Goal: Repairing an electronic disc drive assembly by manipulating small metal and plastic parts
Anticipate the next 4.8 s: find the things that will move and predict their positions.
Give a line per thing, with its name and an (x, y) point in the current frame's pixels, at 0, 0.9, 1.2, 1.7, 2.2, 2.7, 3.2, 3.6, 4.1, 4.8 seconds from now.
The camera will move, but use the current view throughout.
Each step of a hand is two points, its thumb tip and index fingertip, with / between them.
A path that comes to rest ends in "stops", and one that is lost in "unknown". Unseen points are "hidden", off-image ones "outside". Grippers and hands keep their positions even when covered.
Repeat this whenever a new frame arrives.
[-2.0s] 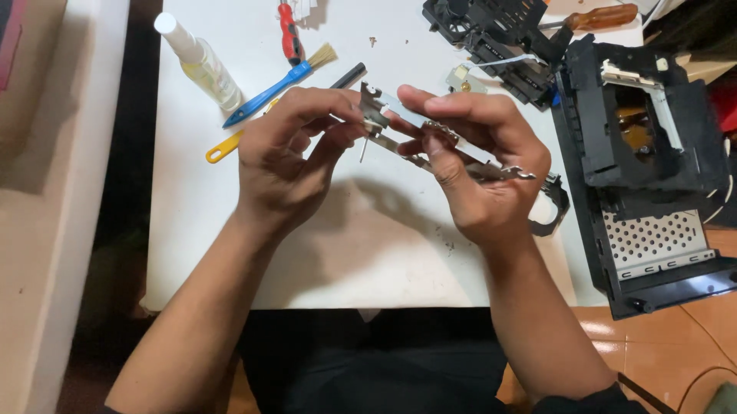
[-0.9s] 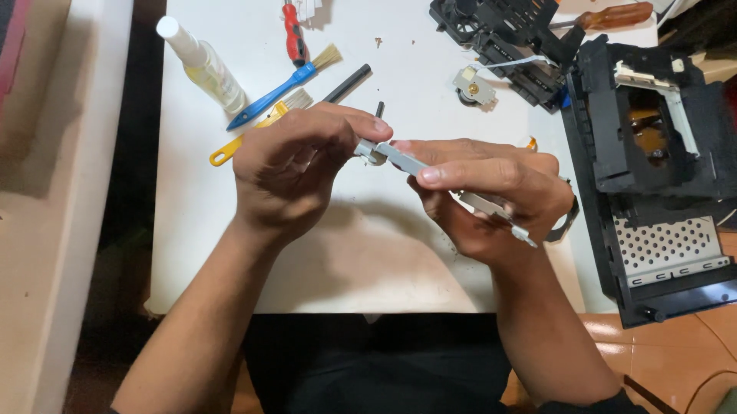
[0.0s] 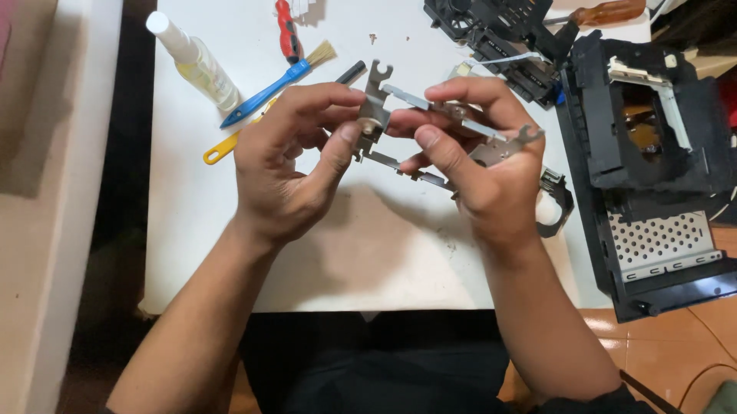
silver metal drive frame with white gear: (435, 144) (427, 140) (423, 141) (423, 136) (419, 135) (427, 132) (409, 104) (405, 80) (418, 86) (420, 87)
left hand: (354, 127)/(355, 103) (367, 124)/(365, 96) (364, 122)/(365, 108) (363, 120)/(363, 105) (337, 98)/(359, 87) (369, 147)/(363, 72) (343, 99)/(366, 93) (346, 105)/(362, 76) (356, 113)/(371, 85) (354, 112)/(369, 90)
right hand: (420, 131)/(433, 101) (415, 124)/(418, 101) (415, 118)/(416, 102) (420, 117)/(416, 95) (433, 106)/(419, 85) (449, 89)/(457, 77) (490, 67)/(451, 59) (399, 129)/(398, 94) (390, 128)/(422, 131) (391, 124)/(422, 132)

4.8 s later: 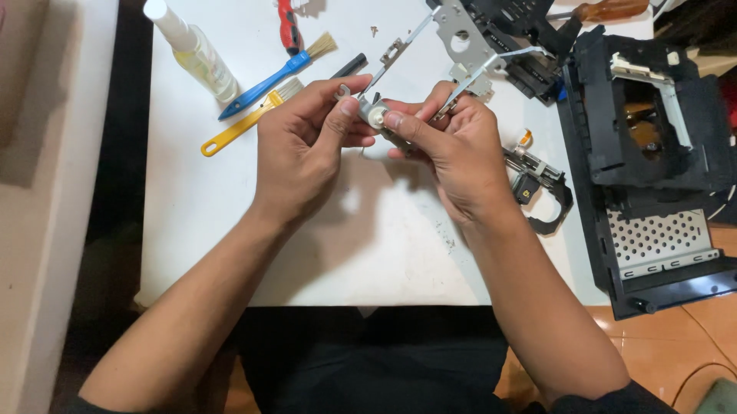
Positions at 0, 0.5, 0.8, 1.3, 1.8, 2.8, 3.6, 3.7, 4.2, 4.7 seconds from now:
silver metal drive frame with white gear: (420, 78) (405, 78) (402, 63) (414, 55) (416, 52) (416, 56) (413, 60) (409, 62) (419, 51) (422, 127)
left hand: (353, 103)/(368, 81) (350, 95)/(366, 83) (353, 93)/(361, 70) (366, 105)/(371, 76) (364, 104)/(370, 74) (359, 99)/(366, 73) (350, 91)/(358, 72) (348, 90)/(358, 71) (353, 95)/(359, 70) (350, 97)/(353, 79)
right hand: (390, 116)/(421, 124) (420, 96)/(413, 91) (413, 101)/(416, 68) (397, 117)/(431, 57) (392, 119)/(433, 52) (442, 90)/(433, 56) (425, 98)/(423, 61) (428, 96)/(423, 58) (422, 100)/(424, 51) (431, 107)/(430, 104)

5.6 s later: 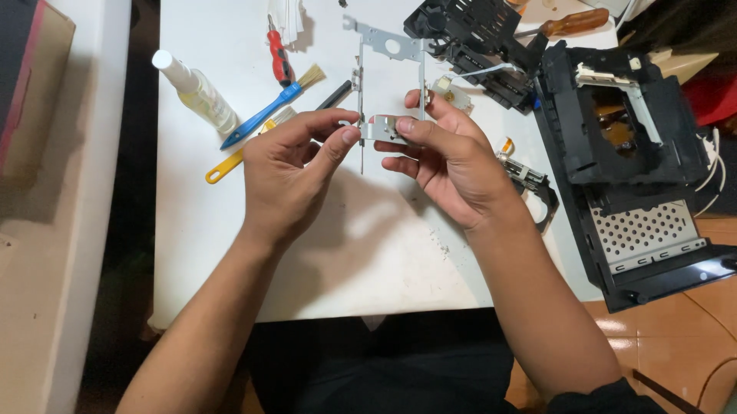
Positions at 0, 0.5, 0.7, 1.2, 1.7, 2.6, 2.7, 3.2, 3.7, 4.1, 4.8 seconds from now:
silver metal drive frame with white gear: (390, 87) (404, 86) (404, 84) (429, 71) (464, 44) (441, 53) stops
left hand: (352, 131)/(356, 119) (352, 132)/(358, 127) (349, 128)/(353, 120) (347, 125)/(355, 106) (379, 124)/(384, 105) (389, 95)/(386, 79) (388, 95)/(386, 78) (386, 92)/(389, 74) (389, 101)/(383, 94) (388, 104)/(393, 104) (381, 96)/(378, 82)
right hand: (401, 124)/(410, 105) (392, 128)/(422, 129) (388, 125)/(421, 128) (442, 90)/(444, 95) (457, 67)/(467, 77) (405, 105)/(427, 88) (407, 105)/(427, 91) (402, 107)/(423, 95) (400, 106)/(421, 95) (403, 104)/(426, 91) (400, 106)/(421, 97)

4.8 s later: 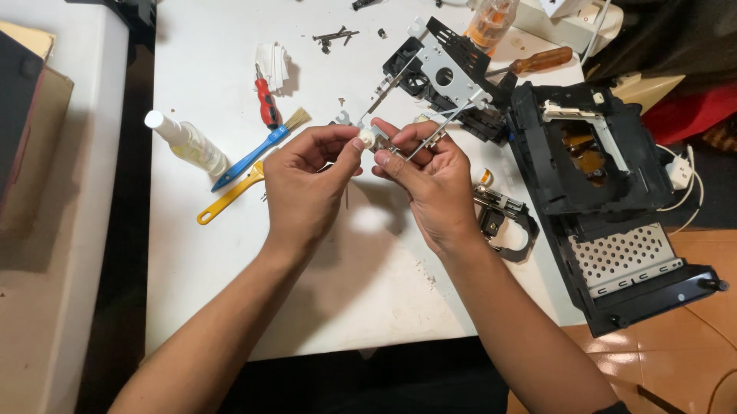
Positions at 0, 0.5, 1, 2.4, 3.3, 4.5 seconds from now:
left hand: (359, 143)/(356, 130) (359, 140)/(352, 132) (372, 145)/(367, 135) (352, 135)/(347, 119) (358, 137)/(355, 119) (353, 140)/(359, 125)
right hand: (377, 152)/(397, 142) (374, 152)/(393, 149) (380, 147)/(394, 141) (386, 154)/(409, 116) (382, 156)/(409, 108) (389, 146)/(422, 151)

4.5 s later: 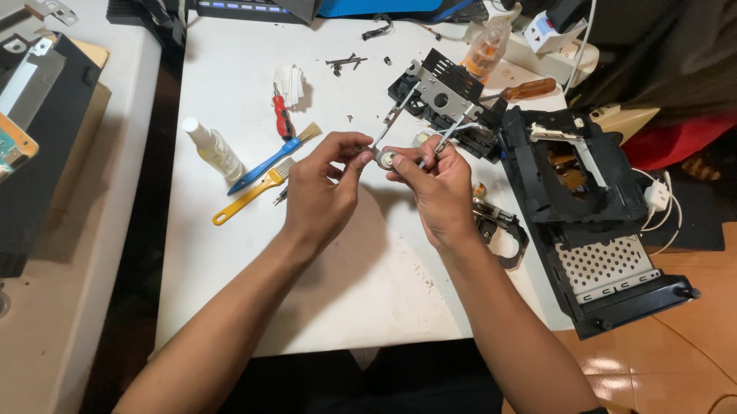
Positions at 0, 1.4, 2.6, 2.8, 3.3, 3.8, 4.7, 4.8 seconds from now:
silver metal drive frame with white gear: (419, 128) (365, 170) (371, 170) stops
long black precision screwdriver: (284, 193) (362, 144) (352, 162) (354, 162) (355, 171) (345, 163) (359, 170) (343, 159)
left hand: (364, 151)/(370, 137) (383, 172)/(384, 159) (365, 183)/(363, 172) (368, 184)/(364, 172) (378, 185)/(369, 179) (367, 175)/(359, 169) (378, 185)/(374, 181) (369, 177)/(363, 171)
right hand: (395, 158)/(425, 163) (376, 180)/(369, 157) (381, 175)/(375, 160) (386, 174)/(375, 160) stops

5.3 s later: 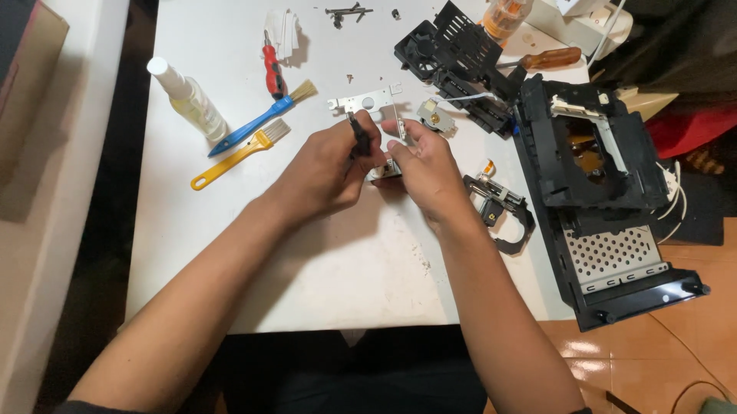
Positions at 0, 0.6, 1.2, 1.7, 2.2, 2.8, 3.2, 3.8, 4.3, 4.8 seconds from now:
silver metal drive frame with white gear: (375, 136) (373, 134) (373, 134) (374, 134) (379, 125) (398, 112) (401, 111) (379, 100) (399, 94) (342, 122)
long black precision screwdriver: (359, 136) (345, 116) (370, 143) (342, 122) (331, 97) (318, 118) (328, 86) stops
left hand: (379, 156)/(377, 153) (375, 146)/(368, 137) (390, 161)/(391, 159) (375, 152)/(367, 142) (356, 124)/(349, 77) (320, 100)/(327, 100) (361, 128)/(370, 123) (339, 98)/(348, 97) (351, 113)/(352, 86) (302, 65)/(306, 58)
right hand: (389, 143)/(380, 126) (389, 141)/(378, 124) (388, 144)/(375, 124) (391, 142)/(380, 124) (394, 135)/(390, 120) (386, 140)/(421, 123) (372, 164)/(418, 121) (404, 119)/(393, 119) (431, 107)/(422, 96) (359, 172)/(356, 185)

